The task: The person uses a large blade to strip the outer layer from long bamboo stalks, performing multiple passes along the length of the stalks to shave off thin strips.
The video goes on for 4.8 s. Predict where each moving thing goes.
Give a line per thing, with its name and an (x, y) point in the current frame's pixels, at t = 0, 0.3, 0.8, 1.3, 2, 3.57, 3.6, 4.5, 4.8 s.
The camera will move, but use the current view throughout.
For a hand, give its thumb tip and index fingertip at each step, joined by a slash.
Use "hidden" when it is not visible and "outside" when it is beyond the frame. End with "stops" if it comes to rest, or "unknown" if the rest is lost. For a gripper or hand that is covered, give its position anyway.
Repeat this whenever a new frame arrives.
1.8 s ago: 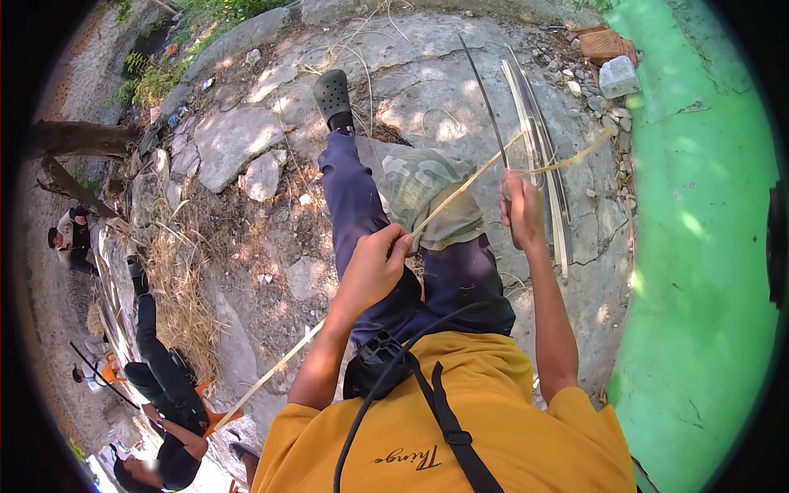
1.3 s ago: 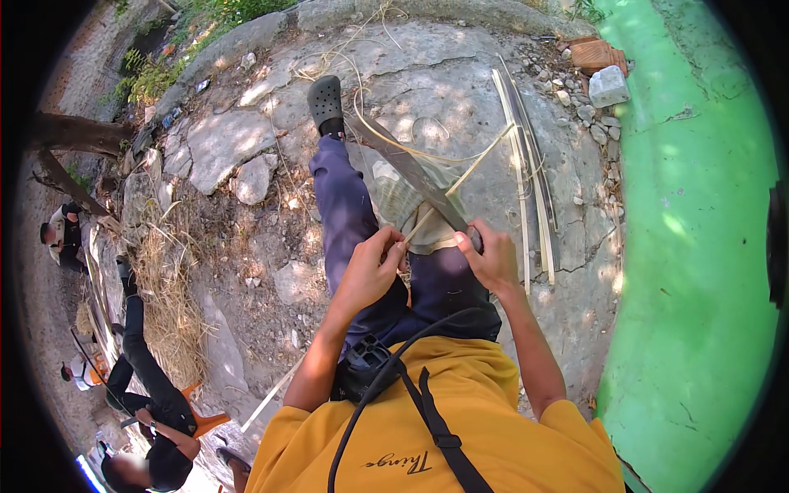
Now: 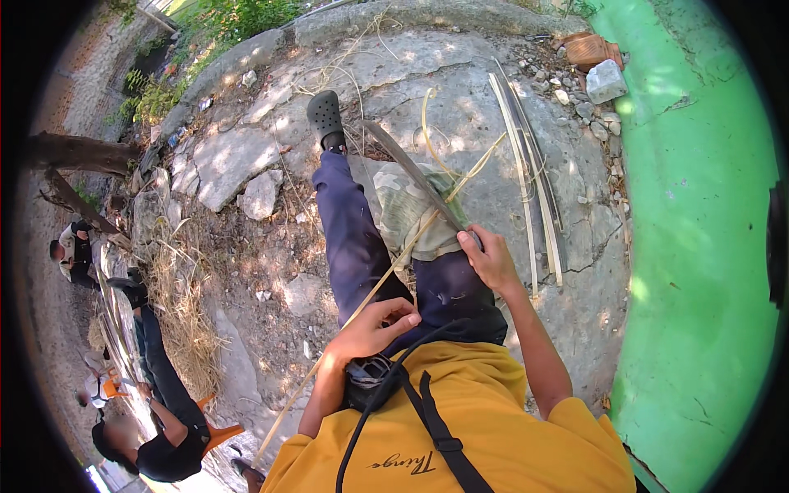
large dark machete: (425, 185) (430, 180) (427, 182) (552, 141) (461, 202) (404, 182) (405, 187) (391, 190) (389, 198)
long thin bamboo strip: (367, 299) (342, 255) (325, 208) (293, 179) (333, 281) (397, 239) (397, 242) (399, 255) (392, 262)
left hand: (414, 317)/(417, 318) (381, 266)/(360, 236) (388, 198)/(403, 214) (284, 157)/(319, 176) (329, 268)/(362, 256) (410, 224)/(415, 237) (410, 226)/(415, 240) (410, 230)/(418, 263) (403, 232)/(401, 264)
right hand: (461, 230)/(466, 239) (470, 228)/(470, 248) (468, 233)/(468, 256) (526, 224)/(532, 226) (488, 283)/(504, 276) (466, 229)/(477, 212) (465, 231)/(475, 214) (434, 224)/(462, 223) (431, 228)/(458, 225)

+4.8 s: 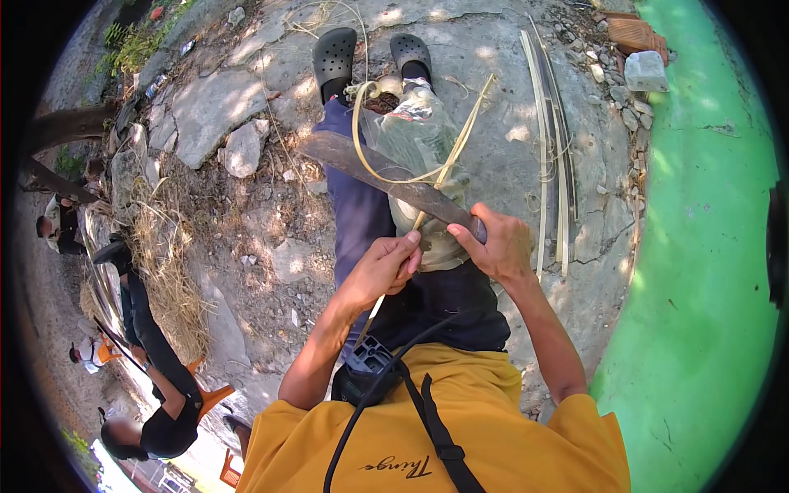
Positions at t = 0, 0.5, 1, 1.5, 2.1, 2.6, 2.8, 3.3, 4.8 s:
large dark machete: (397, 180) (372, 197) (376, 173) (383, 168) (387, 177) (379, 169) (396, 155) (404, 163) (417, 151)
long thin bamboo strip: (397, 264) (387, 272) (385, 271) (377, 264) (380, 270) (377, 260) (381, 262) (390, 264) (350, 292)
left hand: (413, 228)/(407, 267) (408, 231)/(402, 265) (409, 235)/(400, 267) (398, 222)/(390, 259) (404, 230)/(395, 264) (401, 223)/(392, 257) (404, 222)/(395, 256) (408, 230)/(411, 256) (314, 311)/(359, 290)
right hand: (447, 227)/(478, 222) (430, 233)/(460, 223) (432, 222)/(462, 212) (437, 214)/(466, 204) (438, 224)/(470, 218) (433, 218)/(464, 212) (449, 202)/(478, 196) (449, 209)/(481, 207) (445, 217)/(465, 195)

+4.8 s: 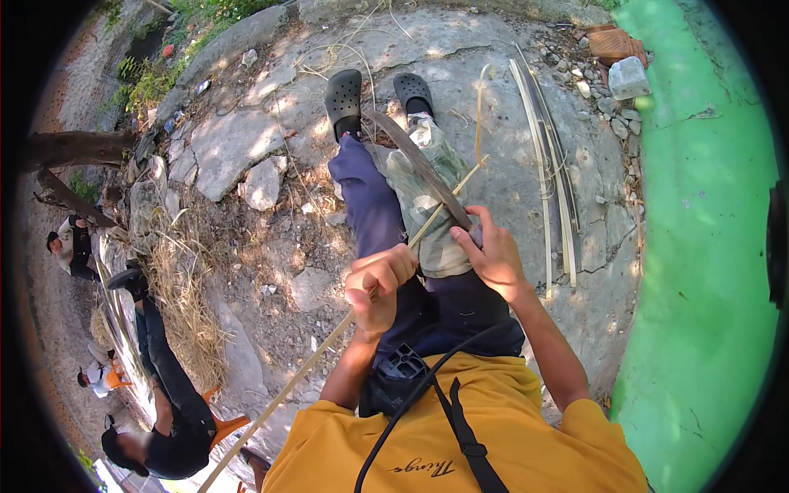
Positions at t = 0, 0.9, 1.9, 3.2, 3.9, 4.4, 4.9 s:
large dark machete: (427, 173) (435, 199) (506, 153) (499, 190) (498, 193) (486, 202) (466, 196)
long thin bamboo strip: (377, 282) (331, 243) (307, 129) (389, 290) (421, 283) (432, 282) (453, 268)
left hand: (347, 293)/(384, 286) (272, 225)/(317, 236) (310, 28)/(422, 147) (462, 310)/(454, 290) (463, 258)/(450, 251) (479, 247)/(470, 264) (485, 230)/(477, 262)
right hand: (455, 228)/(471, 209) (464, 261)/(476, 244) (527, 240)/(520, 222) (519, 250)/(536, 234) (520, 248)/(537, 247) (519, 261)/(533, 251) (512, 249)/(526, 238)

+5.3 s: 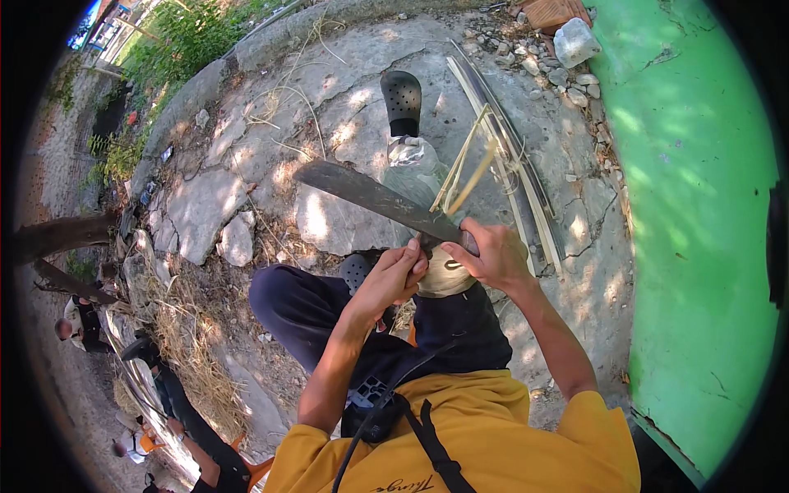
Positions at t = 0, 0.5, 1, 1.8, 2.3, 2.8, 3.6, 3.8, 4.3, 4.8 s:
large dark machete: (387, 203) (381, 204) (378, 204) (380, 195) (379, 194) (378, 192) (394, 189) (369, 226) (389, 196) (402, 190)
long thin bamboo strip: (394, 277) (393, 286) (393, 282) (390, 292) (388, 289) (387, 291) (387, 293) (385, 299) (384, 304) (379, 305)
left hand: (415, 235)/(415, 268) (414, 244)/(411, 278) (416, 242)/(412, 275) (414, 244)/(414, 275) (414, 251)/(410, 279) (412, 255)/(408, 283) (413, 259)/(408, 288) (408, 258)/(406, 285) (409, 267)/(405, 294) (403, 268)/(400, 291)
right hand: (444, 245)/(465, 233) (436, 245)/(458, 238) (437, 247)/(458, 238) (434, 242)/(461, 236) (434, 238)/(458, 235) (431, 239)/(454, 234) (442, 239)/(467, 234) (429, 265)/(453, 257) (440, 244)/(462, 241) (441, 248)/(464, 244)

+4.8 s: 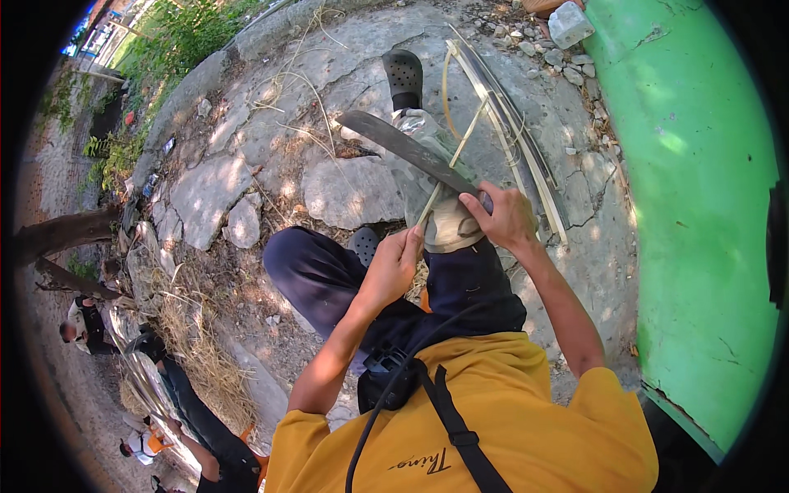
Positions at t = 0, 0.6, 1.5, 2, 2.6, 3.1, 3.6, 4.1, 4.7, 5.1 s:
large dark machete: (414, 153) (404, 170) (422, 152) (399, 176) (425, 163) (510, 195) hidden hidden hidden hidden
long thin bamboo strip: (396, 265) (393, 268) (392, 255) (391, 257) (386, 260) (347, 282) (365, 283) (365, 284) (374, 291) (376, 289)
left hand: (418, 226)/(415, 251) (419, 224)/(416, 253) (411, 214)/(418, 237) (411, 224)/(414, 244) (406, 226)/(412, 243) (360, 247)/(354, 250) (372, 272)/(373, 274) (372, 274)/(374, 276) (380, 282)/(383, 286) (383, 287)/(383, 284)
right hand: (454, 205)/(475, 204) (457, 205)/(474, 201) (476, 206)/(491, 207) (453, 209)/(475, 204) (480, 216)/(499, 215) (518, 233)/(526, 242) (489, 241)/(501, 243) (559, 176)/(557, 170) (493, 138)/(476, 126) (494, 143)/(481, 141)

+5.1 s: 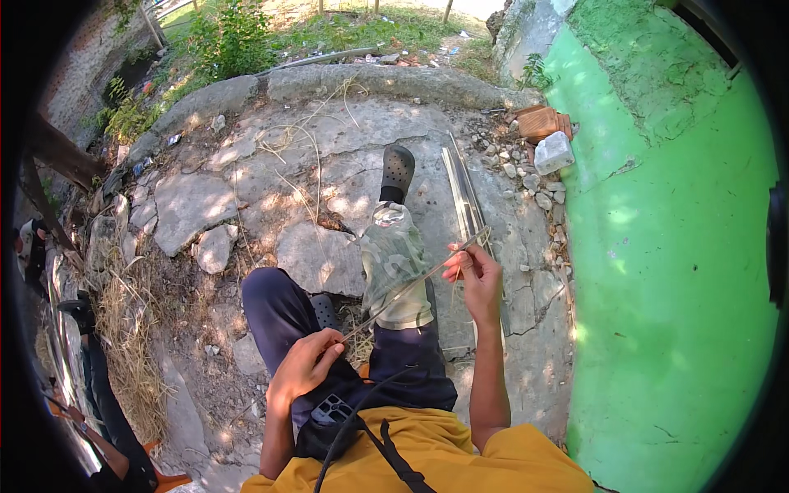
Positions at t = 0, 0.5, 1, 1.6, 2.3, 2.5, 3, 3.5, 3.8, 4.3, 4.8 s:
long thin bamboo strip: (335, 343) (380, 312) (388, 297) (377, 312) (346, 352) (324, 365) (254, 321) (255, 327) (316, 333) (327, 341) (336, 351)
left hand: (340, 343)/(340, 342) (432, 288)/(426, 270) (426, 271)/(425, 269) (416, 289)/(419, 288) (379, 347)/(385, 350) (360, 369)/(363, 373) (269, 290)/(273, 295) (261, 294)/(269, 297) (343, 297)/(347, 302) (365, 347)/(355, 307) (345, 351)/(342, 340)
right hand: (462, 247)/(451, 244) (460, 254)/(455, 261) (471, 252)/(472, 255) (488, 283)/(494, 283) (494, 367)/(499, 365) (478, 400)/(480, 399) (491, 187)/(493, 185) (389, 204)/(386, 180) (402, 276)/(394, 250) (478, 269)/(469, 267) (521, 275)/(510, 275)

